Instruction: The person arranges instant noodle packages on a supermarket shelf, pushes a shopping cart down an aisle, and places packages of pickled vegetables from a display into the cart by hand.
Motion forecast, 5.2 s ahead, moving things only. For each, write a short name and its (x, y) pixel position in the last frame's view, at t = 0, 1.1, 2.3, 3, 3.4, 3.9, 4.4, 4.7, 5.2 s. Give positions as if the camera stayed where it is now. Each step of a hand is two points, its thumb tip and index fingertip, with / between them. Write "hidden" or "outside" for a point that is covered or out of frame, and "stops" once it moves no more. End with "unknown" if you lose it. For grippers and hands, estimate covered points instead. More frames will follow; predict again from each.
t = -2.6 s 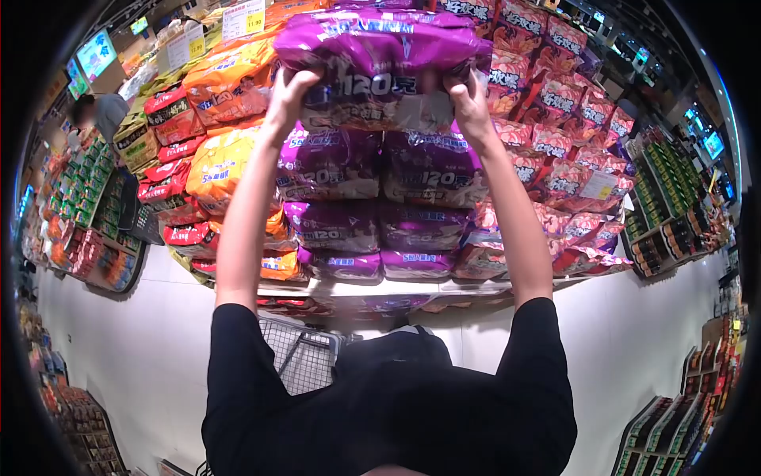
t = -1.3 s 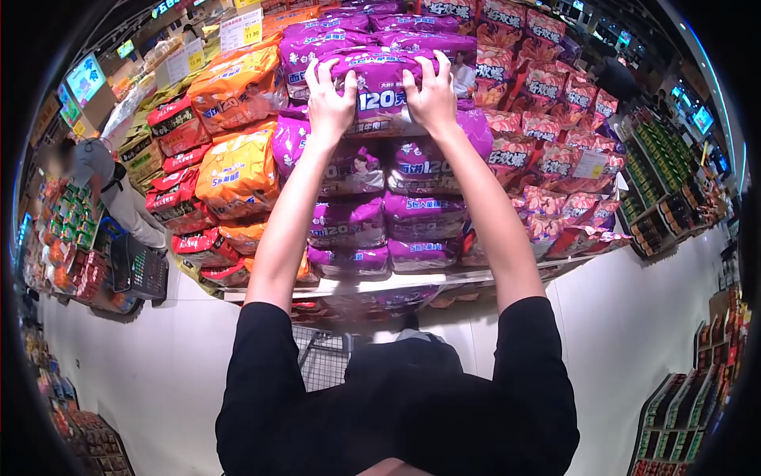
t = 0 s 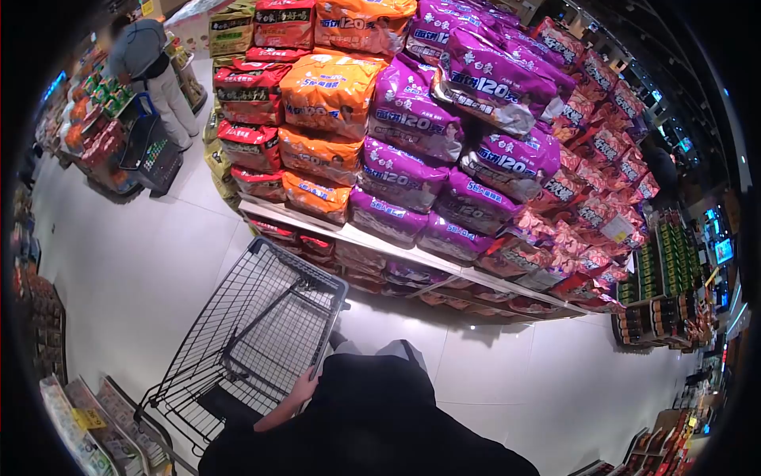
wire shopping cart: (252, 345) (306, 397) (338, 439) (402, 472) outside outside outside outside outside
left hand: (319, 374)/(312, 365) (359, 431)/(353, 419) outside/(373, 469) outside outside outside outside outside outside
right hand: (436, 380)/(442, 376) (369, 424)/(368, 409) (378, 475)/(383, 469) outside outside outside outside outside outside

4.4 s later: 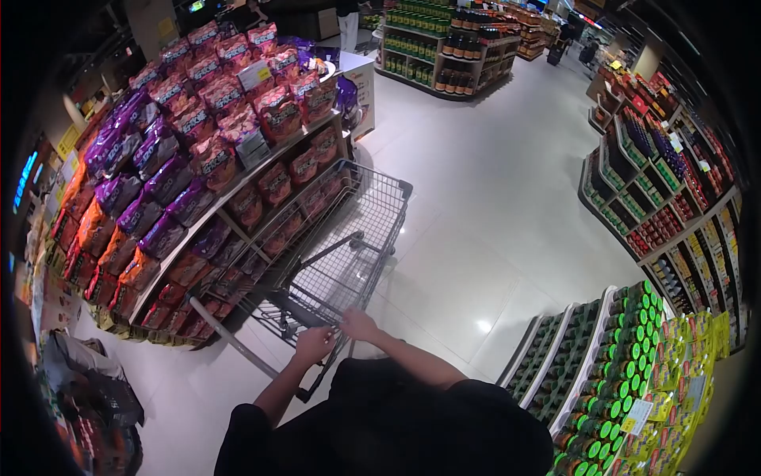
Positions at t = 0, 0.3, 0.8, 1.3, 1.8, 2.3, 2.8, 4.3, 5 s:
wire shopping cart: (327, 262) (327, 260) (326, 258) (333, 234) (353, 209) (350, 189) (360, 177) (401, 129) (422, 110)
left hand: (333, 338)/(333, 332) (291, 309)/(292, 304) (246, 312)/(250, 310) (253, 288)/(257, 287) (284, 265)/(289, 264) (304, 247)/(306, 246) (311, 231)/(315, 229) (387, 157)/(378, 151) (412, 131)/(405, 126)
right hand: (340, 325)/(344, 319) (342, 320)/(347, 309) (343, 314)/(344, 299) (348, 290)/(350, 277) (377, 257)/(376, 247) (386, 235)/(390, 220) (396, 226)/(397, 210) (448, 167)/(445, 157) (458, 142)/(453, 134)

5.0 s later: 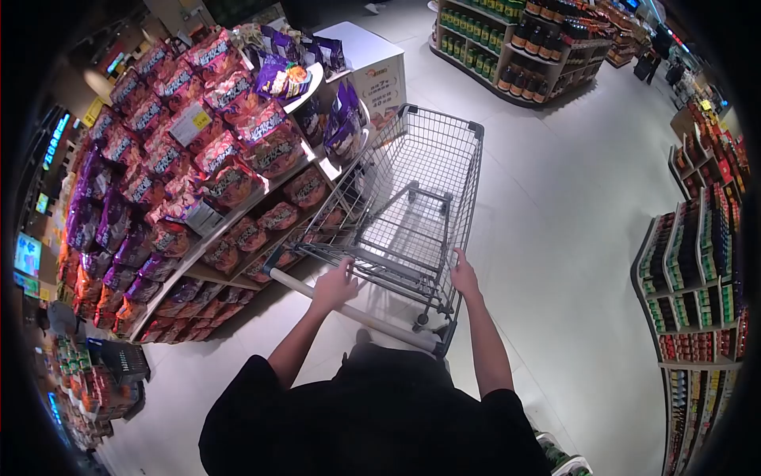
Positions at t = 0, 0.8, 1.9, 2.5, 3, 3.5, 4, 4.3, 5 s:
wire shopping cart: (402, 212) (428, 166) (433, 134) (462, 139) (453, 135) (448, 126) (440, 132) (446, 125) (479, 84)
left hand: (356, 280)/(350, 262) (389, 213)/(383, 205) (387, 160)/(384, 160) (389, 176)/(385, 178) (372, 179)/(373, 188) (350, 203)/(349, 211) (397, 171)/(379, 175) (424, 158)/(403, 171) (470, 115)/(451, 115)
right hand: (455, 269)/(455, 249) (476, 215)/(474, 198) (473, 179)/(477, 163) (488, 193)/(484, 171) (500, 189)/(482, 185) (492, 136)/(491, 138) (513, 104)/(509, 109) (538, 96)/(537, 101) (509, 101)/(508, 107)

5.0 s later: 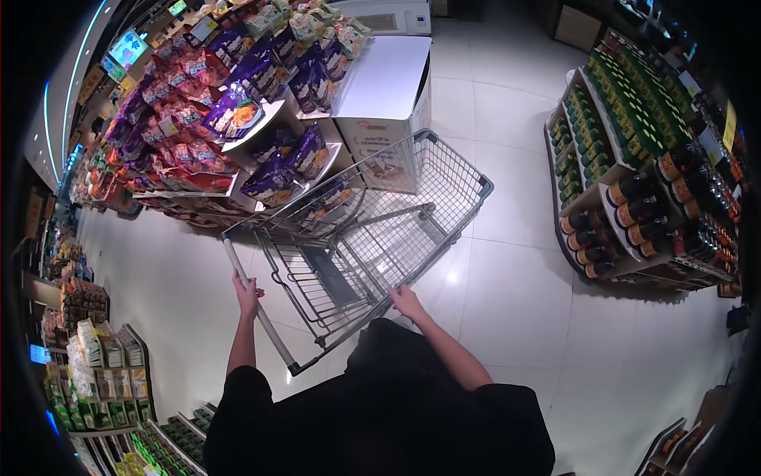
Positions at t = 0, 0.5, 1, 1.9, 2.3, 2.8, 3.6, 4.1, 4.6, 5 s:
wire shopping cart: (369, 240) (414, 207) (449, 182) (498, 164) (492, 137) (495, 117) (507, 83) (496, 62) (480, 43) (474, 34)
left hand: (254, 282)/(237, 269) (297, 238)/(293, 231) (374, 216)/(368, 213) (444, 157)/(436, 151) (443, 133)/(436, 133) (451, 110)/(445, 115) (466, 77)/(461, 81) (459, 58)/(454, 61) (450, 40)/(447, 44) (446, 32)/(443, 36)
right hand: (387, 289)/(394, 291) (426, 260)/(430, 257) (484, 233)/(493, 239) (566, 225)/(574, 227) (549, 160)/(554, 168) (548, 134)/(552, 142) (548, 93)/(552, 99) (533, 69)/(536, 73) (518, 49)/(522, 53) (510, 38)/(514, 42)

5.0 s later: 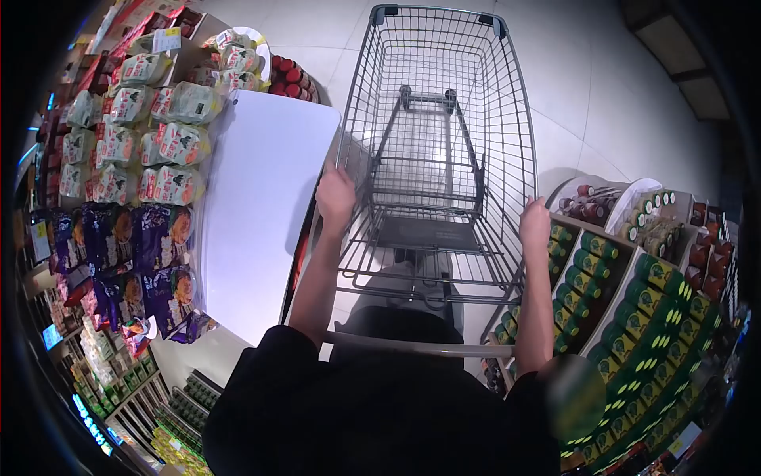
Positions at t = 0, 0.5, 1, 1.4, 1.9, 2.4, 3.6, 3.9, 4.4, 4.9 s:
wire shopping cart: (430, 167) (444, 83) (431, 34) (408, 17) outside outside outside outside outside outside
left hand: (342, 166)/(336, 170) (359, 95)/(354, 104) (356, 55)/(353, 64) (342, 44)/(337, 50) (314, 18)/(312, 25) outside/(303, 3) outside (345, 14)/(349, 21) (375, 64)/(376, 69) (314, 74)/(317, 76)
right hand: (532, 196)/(536, 206) (541, 94)/(547, 105) (520, 29)/(527, 38) outside/(498, 3) outside outside outside outside outside outside

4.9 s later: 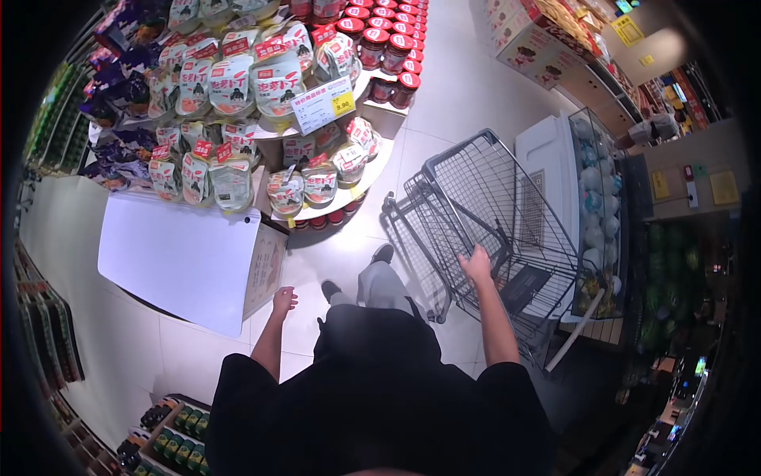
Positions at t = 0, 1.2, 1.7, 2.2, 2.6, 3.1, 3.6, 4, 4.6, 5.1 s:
wire shopping cart: (497, 238) (479, 212) stops
white and yellow price tag: (323, 105) (323, 105) (334, 108) (307, 179) (213, 279) (199, 261) stops
pickled radish pack with red label: (337, 58) (337, 58) (337, 58) (337, 58) (337, 58) (337, 58) (337, 58) (337, 58) (334, 62) (355, 42)
left hand: (291, 288)/(293, 287) (303, 184)/(303, 179) (313, 136)/(311, 133) (282, 203)/(279, 202) (227, 305)/(227, 306) (191, 300)/(180, 301) (214, 138)/(211, 132) (345, 87)/(307, 73) (349, 67)/(335, 65) (356, 59)/(355, 50)
right hand: (461, 257)/(477, 245) (399, 152)/(397, 142) (353, 101)/(356, 89) (329, 180)/(330, 170) (318, 211)/(310, 192) (322, 185)/(323, 165) (358, 115)/(365, 104) (365, 73)/(369, 67) (355, 67)/(357, 55) (373, 54)/(385, 40)

